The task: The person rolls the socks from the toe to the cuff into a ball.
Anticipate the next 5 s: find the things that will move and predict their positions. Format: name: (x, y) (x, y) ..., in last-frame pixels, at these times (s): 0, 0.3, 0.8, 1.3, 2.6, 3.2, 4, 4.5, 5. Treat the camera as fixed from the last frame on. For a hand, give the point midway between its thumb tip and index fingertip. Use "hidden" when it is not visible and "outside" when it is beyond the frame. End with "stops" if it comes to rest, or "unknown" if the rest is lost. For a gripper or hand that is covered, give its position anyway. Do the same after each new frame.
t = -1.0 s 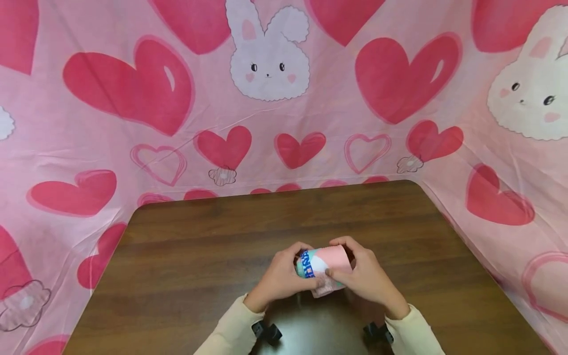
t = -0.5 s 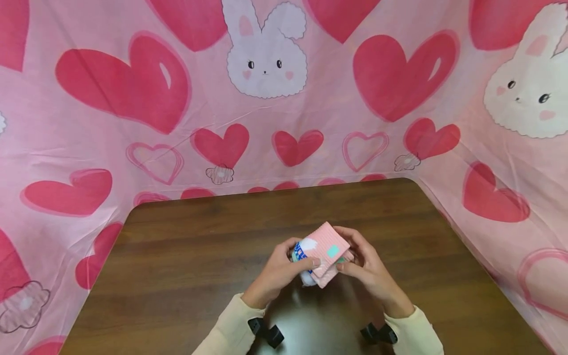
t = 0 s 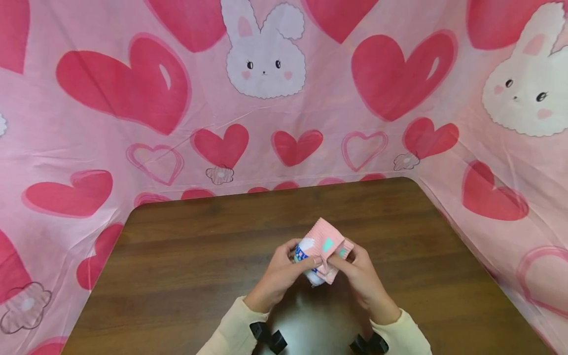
pink patterned rolled socks: (323, 251) (327, 251) (329, 247) (327, 252) (331, 272) (307, 267) (318, 251) (320, 249) (323, 248)
left hand: (317, 253) (320, 251) (324, 246) (318, 241) (325, 256) (305, 246) (302, 242) (301, 249) (296, 250)
right hand: (327, 249) (331, 250) (332, 251) (328, 255) (333, 265) (309, 265) (322, 256) (323, 254) (330, 255)

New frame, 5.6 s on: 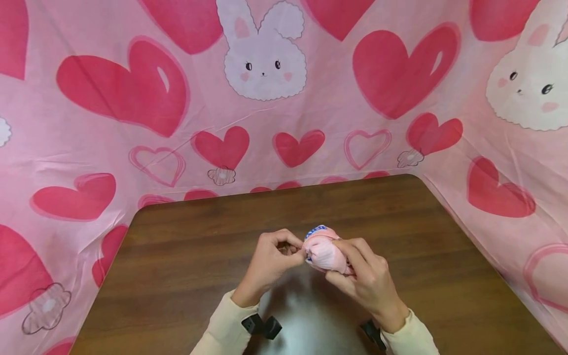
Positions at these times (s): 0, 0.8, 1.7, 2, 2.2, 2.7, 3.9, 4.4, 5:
pink patterned rolled socks: (327, 249) (322, 254) (332, 245) (329, 247) (324, 250) (335, 246) (335, 251) (329, 264) (345, 265)
left hand: (309, 253) (301, 240) (315, 241) (309, 242) (302, 238) (313, 238) (313, 255) (310, 248) (328, 247)
right hand: (331, 257) (329, 262) (337, 253) (330, 258) (327, 263) (335, 255) (342, 259) (332, 271) (356, 258)

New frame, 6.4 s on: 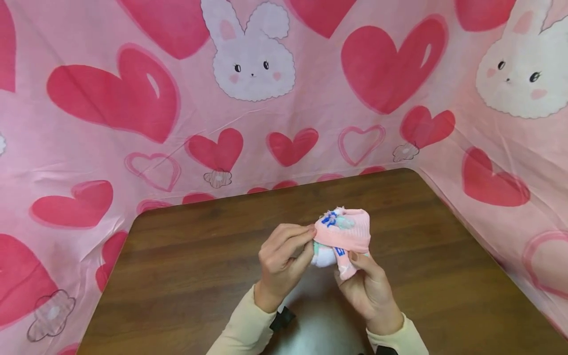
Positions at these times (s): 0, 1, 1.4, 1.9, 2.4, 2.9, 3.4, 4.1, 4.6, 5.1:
pink patterned rolled socks: (342, 240) (333, 243) (335, 246) (338, 246) (334, 236) (312, 238) (313, 244) (306, 242) (309, 246) (313, 247)
left hand: (313, 236) (304, 241) (306, 247) (309, 276) (309, 260) (314, 237) (313, 243) (308, 241) (310, 238) (299, 236)
right hand: (344, 245) (326, 252) (329, 253) (337, 257) (334, 245) (328, 250) (331, 245) (326, 260) (326, 257) (339, 239)

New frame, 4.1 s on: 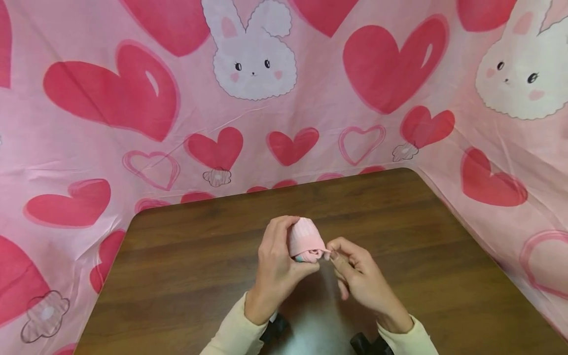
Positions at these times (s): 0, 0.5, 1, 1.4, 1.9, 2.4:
right hand: (327, 260) (327, 257) (340, 238) (325, 241) (335, 245) unknown

